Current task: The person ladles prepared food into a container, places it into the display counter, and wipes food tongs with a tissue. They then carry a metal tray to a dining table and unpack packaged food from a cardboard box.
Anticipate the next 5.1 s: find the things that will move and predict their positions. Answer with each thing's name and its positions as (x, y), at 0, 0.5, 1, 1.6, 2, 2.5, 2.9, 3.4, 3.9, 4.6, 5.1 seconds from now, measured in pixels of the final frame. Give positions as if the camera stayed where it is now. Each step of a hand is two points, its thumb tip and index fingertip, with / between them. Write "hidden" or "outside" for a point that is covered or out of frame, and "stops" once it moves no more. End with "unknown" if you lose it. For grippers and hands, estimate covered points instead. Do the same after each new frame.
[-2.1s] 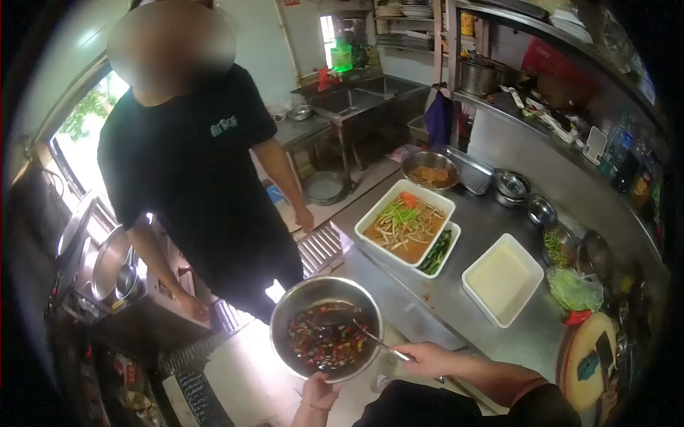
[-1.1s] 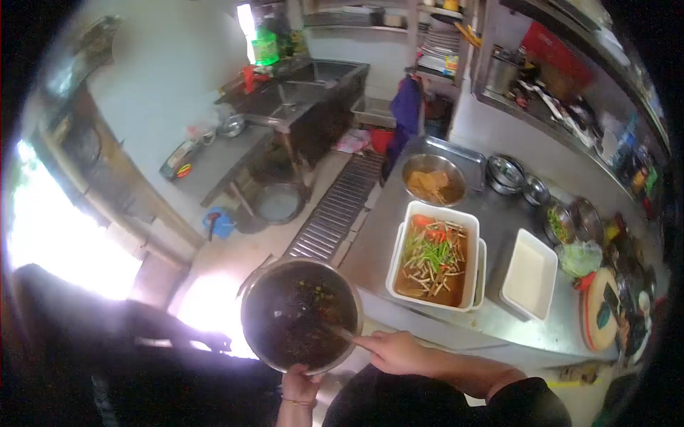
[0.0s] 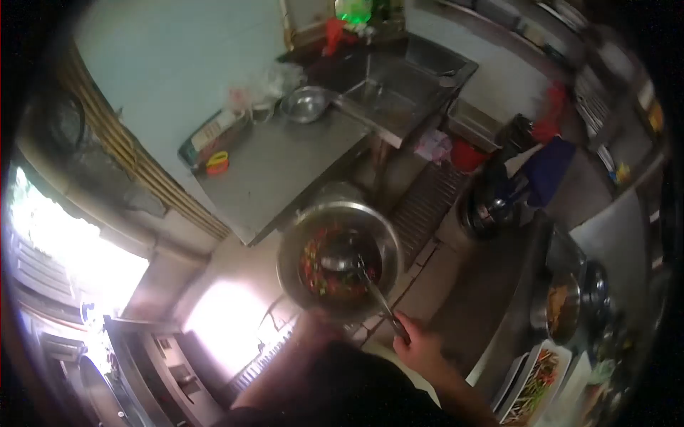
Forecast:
large steel mixing bowl: (339, 262) (297, 170) (281, 157) stops
long steel ladle: (367, 280) (322, 193) (306, 157) (306, 157) (306, 157) (306, 157) (306, 157) (298, 146) (284, 166) (285, 154) (290, 154)
perforated steel skimmer: hidden hidden hidden hidden (417, 68) (417, 61) (415, 35) (325, 50) (275, 101) (262, 95) (261, 103)
left hand: (328, 309)/(330, 305) (291, 208)/(297, 196) (277, 179)/(283, 183) (289, 185)/(274, 184) (312, 142)/(299, 151) (370, 186)/(366, 201) (370, 203)/(366, 213) (332, 137)/(327, 143) (315, 163)/(313, 161) (325, 154)/(317, 155) (335, 154)/(325, 155)
right hand: (399, 334)/(400, 309) (338, 208)/(336, 187) (320, 60)/(314, 53) (400, 6)/(404, 8) (436, 78)/(439, 81) (433, 75)/(435, 77) (452, 58)/(448, 56) (388, 64)/(379, 67) (340, 115)/(332, 111) (336, 99)/(326, 88) (341, 101)/(331, 90)

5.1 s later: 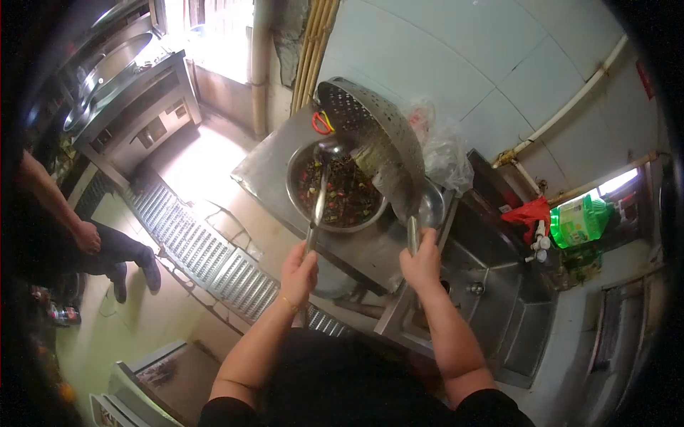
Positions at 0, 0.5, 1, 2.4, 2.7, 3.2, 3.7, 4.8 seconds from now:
large steel mixing bowl: (336, 187) (336, 187) (336, 187) (336, 187) (332, 186) (194, 188) (76, 241) hidden
long steel ladle: (322, 197) (321, 216) (342, 230) (400, 236) (373, 224) (217, 205) (89, 228) hidden
perforated steel skimmer: (374, 141) (395, 138) (559, 314) hidden hidden hidden hidden hidden
left hand: (314, 253)/(317, 241) (307, 272)/(300, 256) (343, 268)/(341, 268) (320, 217)/(317, 221) (314, 220)/(317, 216) (194, 234)/(194, 230) (90, 264)/(90, 263) unknown
right hand: (407, 248)/(423, 230) (408, 255)/(420, 239) (518, 345)/(519, 343) (392, 275)/(397, 258) (391, 264)/(388, 240) (251, 221)/(234, 208) (97, 211)/(88, 219) unknown

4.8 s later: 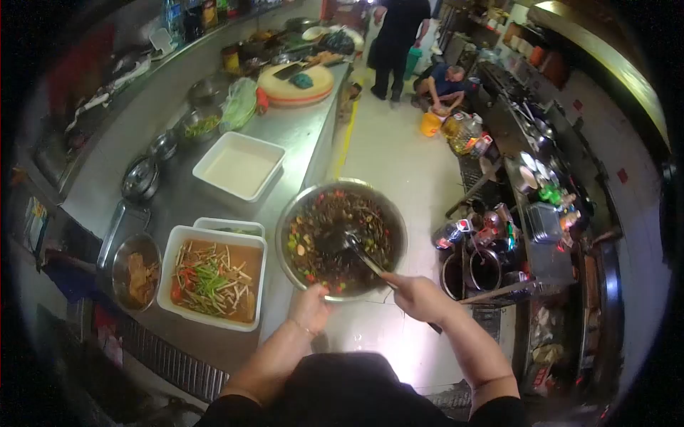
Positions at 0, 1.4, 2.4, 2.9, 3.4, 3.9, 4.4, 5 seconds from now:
large steel mixing bowl: (341, 238) (221, 152) (227, 157) (224, 160) (214, 169) (216, 147) (218, 124) (216, 126)
long steel ladle: (369, 263) (239, 114) (238, 117) (241, 119) (239, 114) (234, 108) (251, 102) (251, 106)
left hand: (324, 290)/(324, 274) (246, 170)/(235, 173) (259, 164)/(246, 171) (258, 168)/(242, 176) (250, 179)/(227, 194) (251, 163)/(225, 167) (251, 141)/(230, 144) (245, 146)/(228, 151)
right hand: (399, 295)/(385, 273) (264, 117)/(251, 123) (255, 118)/(239, 127) (258, 119)/(244, 130) (257, 115)/(244, 125) (259, 113)/(244, 115) (277, 110)/(261, 109) (285, 113)/(268, 112)

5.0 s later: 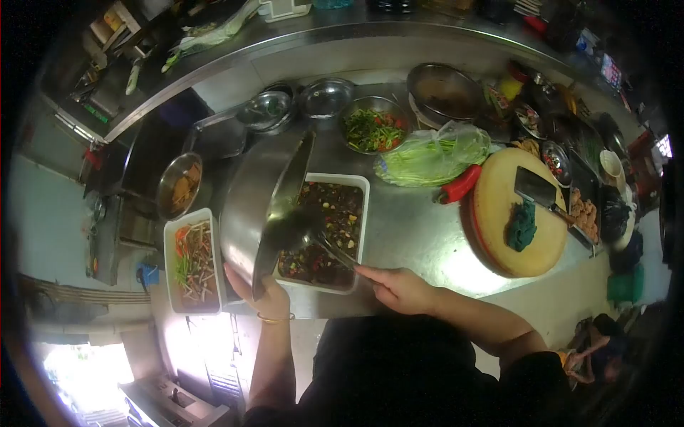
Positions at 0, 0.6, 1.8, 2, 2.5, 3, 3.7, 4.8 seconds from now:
large steel mixing bowl: (267, 211) (262, 200) (446, 81) (443, 82) (436, 79) stops
long steel ladle: (326, 246) (344, 249) (475, 128) (474, 127) (472, 125) hidden hidden hidden
white plastic tub: (324, 231) (324, 231) (324, 231) (324, 231) (324, 231) (324, 231) (324, 231) (256, 264)
left hand: (262, 272)/(225, 265) (248, 261)/(214, 249) (429, 90)/(433, 92) (423, 87)/(427, 90) (446, 192)/(440, 177) (286, 350)/(283, 343) (289, 303)/(284, 288) (206, 293)/(200, 263)
right hand: (376, 290)/(358, 264) (380, 293)/(365, 266) (471, 147)/(481, 136) (497, 213)/(496, 201) (445, 272)/(441, 270) (379, 251)/(380, 252) (361, 262)/(364, 260) (329, 260)/(314, 233)

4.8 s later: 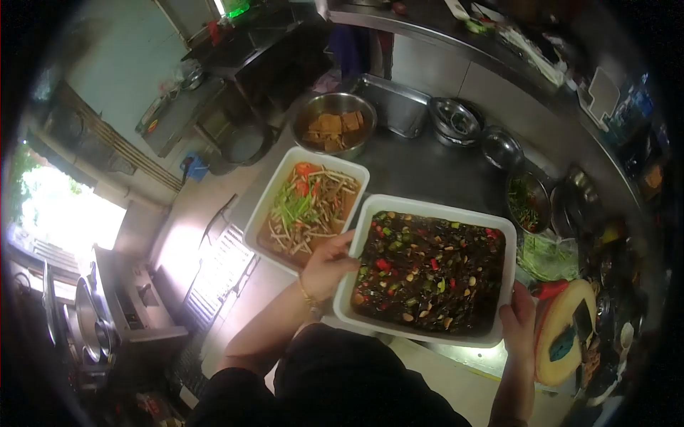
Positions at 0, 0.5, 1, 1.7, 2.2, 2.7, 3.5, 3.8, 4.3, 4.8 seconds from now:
white plastic tub: (427, 271) (311, 215) (314, 219) (349, 245) (471, 403) outside (583, 416) (590, 404) (612, 382) (629, 354)
white tub of mushroom strips and peppers: (308, 208) (308, 208) (274, 257) (311, 307) outside outside outside (589, 416) hidden hidden
white tub of green vegetables: hidden hidden hidden (399, 200) outside hidden hidden hidden hidden hidden
left hand: (360, 270)/(371, 233) (245, 188)/(257, 165) (256, 186)/(271, 198) (289, 200)/(301, 209) (483, 383)/(475, 376) outside (605, 400)/(599, 401) (608, 392)/(603, 394) (623, 371)/(619, 370) unknown
right hand: (507, 308)/(506, 280) (362, 253)/(371, 232) (361, 237)/(369, 230) (392, 304)/(389, 296) outside unknown

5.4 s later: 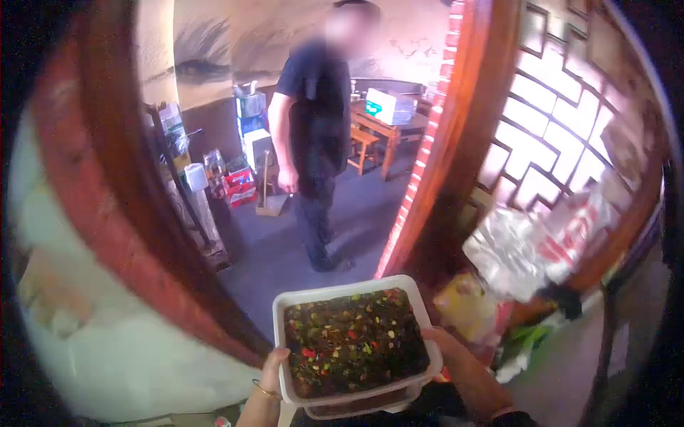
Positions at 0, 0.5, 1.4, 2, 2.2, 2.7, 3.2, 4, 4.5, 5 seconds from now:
white plastic tub: (356, 342) (343, 213) (385, 129) (435, 117) (449, 117) (484, 119) (506, 121) (521, 120) (530, 121) (535, 120)
white tub of mushroom strips and peppers: (358, 406) (358, 248) hidden hidden hidden (485, 124) (505, 123) (524, 124) hidden hidden
left hand: (284, 350)/(296, 345) (301, 201)/(304, 210) (362, 120)/(367, 126) (419, 106)/(422, 113) (435, 106)/(438, 112) (472, 110)/(474, 115) (498, 112)/(499, 116) (514, 114)/(515, 118) (523, 115)/(524, 119) (530, 115)/(531, 118)
right hand: (426, 333)/(411, 335) (384, 228)/(378, 232) (405, 136)/(403, 140) (449, 124)/(448, 127) (461, 125)/(460, 129) (494, 124)/(493, 126) (514, 128)/(513, 131) (527, 124)/(526, 126) (535, 124)/(535, 126) (541, 122)/(539, 124)

